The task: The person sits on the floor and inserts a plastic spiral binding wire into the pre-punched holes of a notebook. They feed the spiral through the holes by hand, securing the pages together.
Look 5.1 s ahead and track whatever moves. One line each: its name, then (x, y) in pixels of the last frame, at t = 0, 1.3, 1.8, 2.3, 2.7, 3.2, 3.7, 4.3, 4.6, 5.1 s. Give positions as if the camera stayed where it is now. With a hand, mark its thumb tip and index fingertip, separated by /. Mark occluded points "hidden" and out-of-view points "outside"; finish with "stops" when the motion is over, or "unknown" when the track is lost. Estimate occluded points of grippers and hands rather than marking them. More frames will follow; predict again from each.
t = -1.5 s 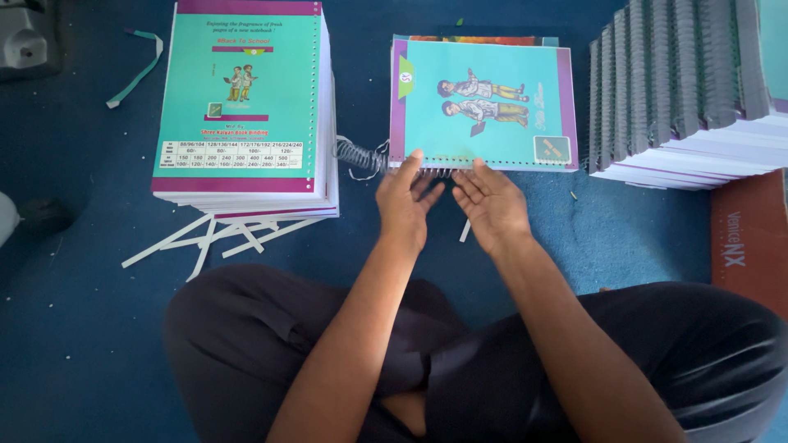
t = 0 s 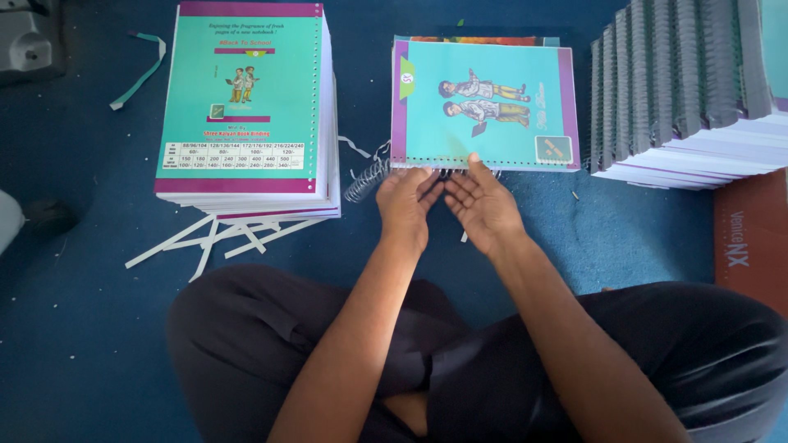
right hand: (475, 160)/(462, 168) (487, 166)/(484, 168) (495, 173)/(495, 175) (503, 159)/(492, 172) (503, 157)/(485, 171) (496, 158)/(479, 161) (482, 162)/(472, 160) (477, 166)/(471, 162) (477, 162)/(473, 164) (474, 166)/(466, 162)

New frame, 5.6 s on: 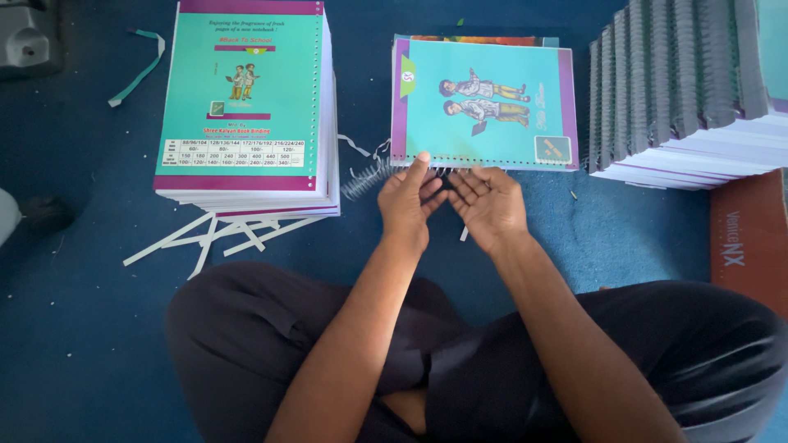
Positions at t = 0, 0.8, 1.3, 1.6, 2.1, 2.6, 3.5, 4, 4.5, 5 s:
right hand: (480, 170)/(472, 167) (481, 161)/(471, 169) (488, 167)/(490, 171) (503, 176)/(498, 174) (507, 166)/(497, 170) (511, 162)/(494, 173) (495, 165)/(483, 164) (491, 159)/(478, 164) (480, 156)/(471, 166) (482, 155)/(467, 173)

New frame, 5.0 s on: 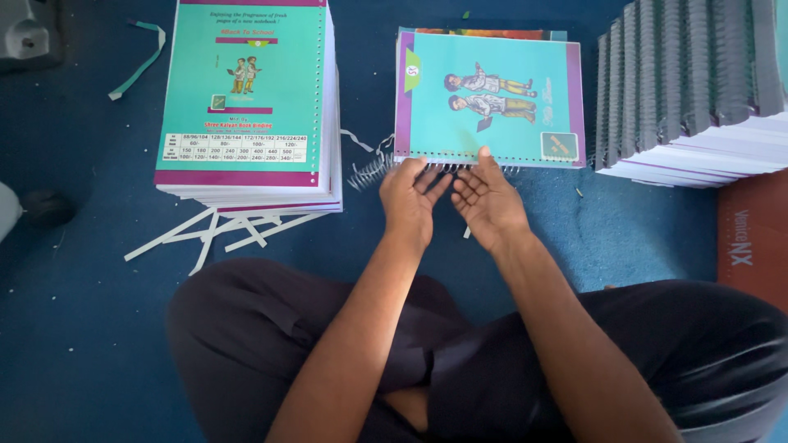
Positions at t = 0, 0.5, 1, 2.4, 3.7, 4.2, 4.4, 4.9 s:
right hand: (486, 149)/(470, 168) (484, 161)/(479, 164) (518, 166)/(506, 168) (526, 156)/(503, 171) (483, 159)/(482, 160) (467, 165)/(473, 153) (474, 155)/(474, 160) (483, 157)/(479, 160)

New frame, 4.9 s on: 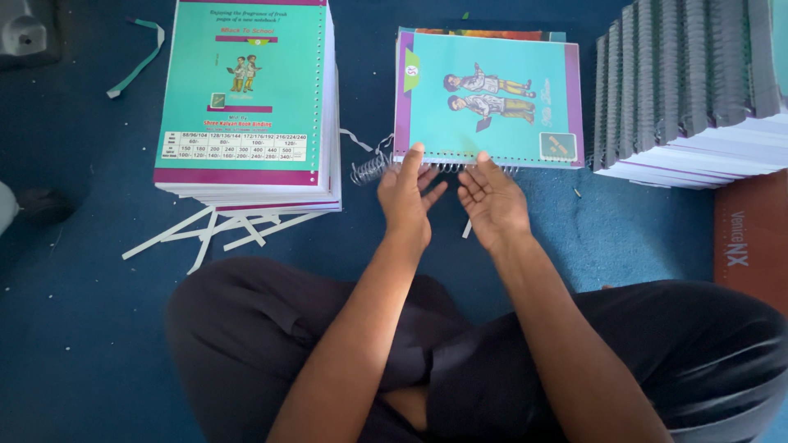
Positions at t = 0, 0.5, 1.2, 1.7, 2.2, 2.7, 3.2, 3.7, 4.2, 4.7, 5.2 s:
right hand: (483, 158)/(479, 161) (495, 158)/(489, 156) (512, 151)/(500, 158) (524, 157)/(513, 161) (519, 167)/(516, 164) (524, 157)/(515, 168) (528, 146)/(502, 172) (503, 161)/(497, 160) (481, 165)/(483, 157) (491, 152)/(480, 163) (479, 152)/(473, 160)

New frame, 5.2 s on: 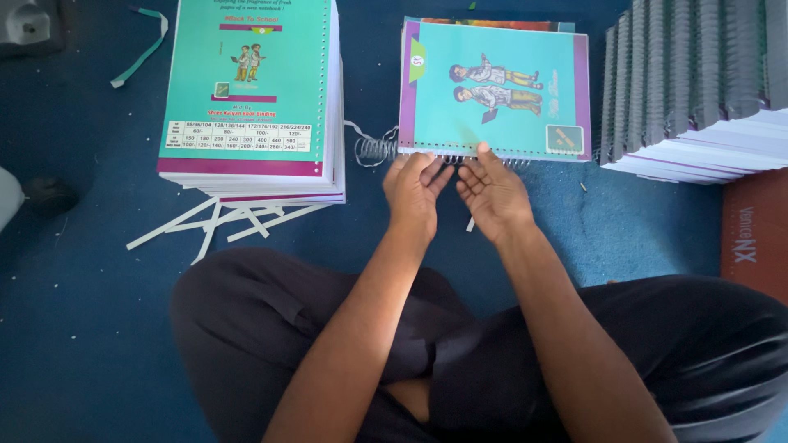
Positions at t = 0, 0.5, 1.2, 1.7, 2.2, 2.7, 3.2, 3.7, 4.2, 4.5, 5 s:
left hand: (427, 151)/(427, 145) (405, 143)/(420, 143) (441, 149)/(435, 143) (441, 153)/(434, 143) (429, 146)/(427, 145) (425, 144)/(418, 153) (425, 146)/(424, 147) (428, 146)/(425, 144) (419, 146)/(419, 142) (416, 152)/(415, 141) (423, 143)/(421, 150)
right hand: (483, 145)/(477, 154) (483, 149)/(480, 151) (484, 148)/(480, 154) (494, 145)/(488, 153) (497, 146)/(491, 155) (499, 150)/(490, 153) (522, 166)/(524, 163) (535, 158)/(528, 155) (545, 146)/(522, 160) (545, 147)/(523, 164) (538, 146)/(519, 152)

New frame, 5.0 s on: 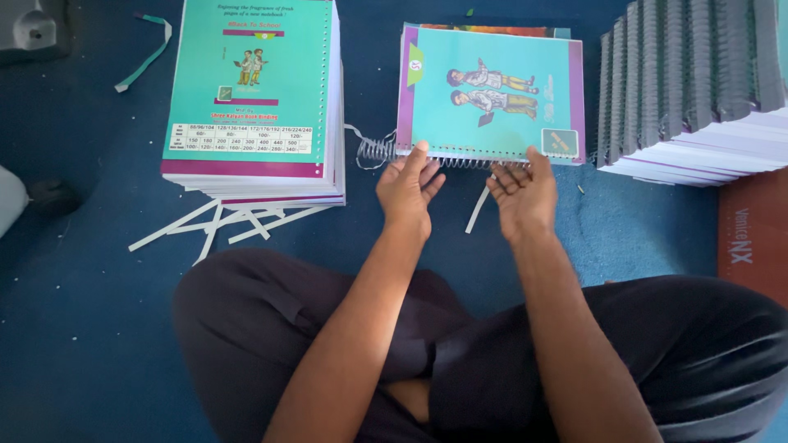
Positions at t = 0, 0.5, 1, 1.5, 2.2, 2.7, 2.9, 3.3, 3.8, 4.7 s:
left hand: (422, 146)/(420, 153) (423, 153)/(421, 152) (441, 156)/(433, 149) (430, 154)/(426, 148) (421, 158)/(419, 148) (422, 148)/(421, 152) (426, 148)/(423, 158) (430, 152)/(428, 152) (426, 147)/(427, 160) (423, 144)/(428, 149)
right hand: (535, 149)/(517, 155) (537, 152)/(509, 158) (535, 144)/(509, 162) (497, 151)/(492, 157) (498, 152)/(489, 158) (502, 152)/(496, 161) (510, 154)/(497, 162) (516, 151)/(497, 167) (533, 168)/(521, 164) (548, 146)/(518, 169)

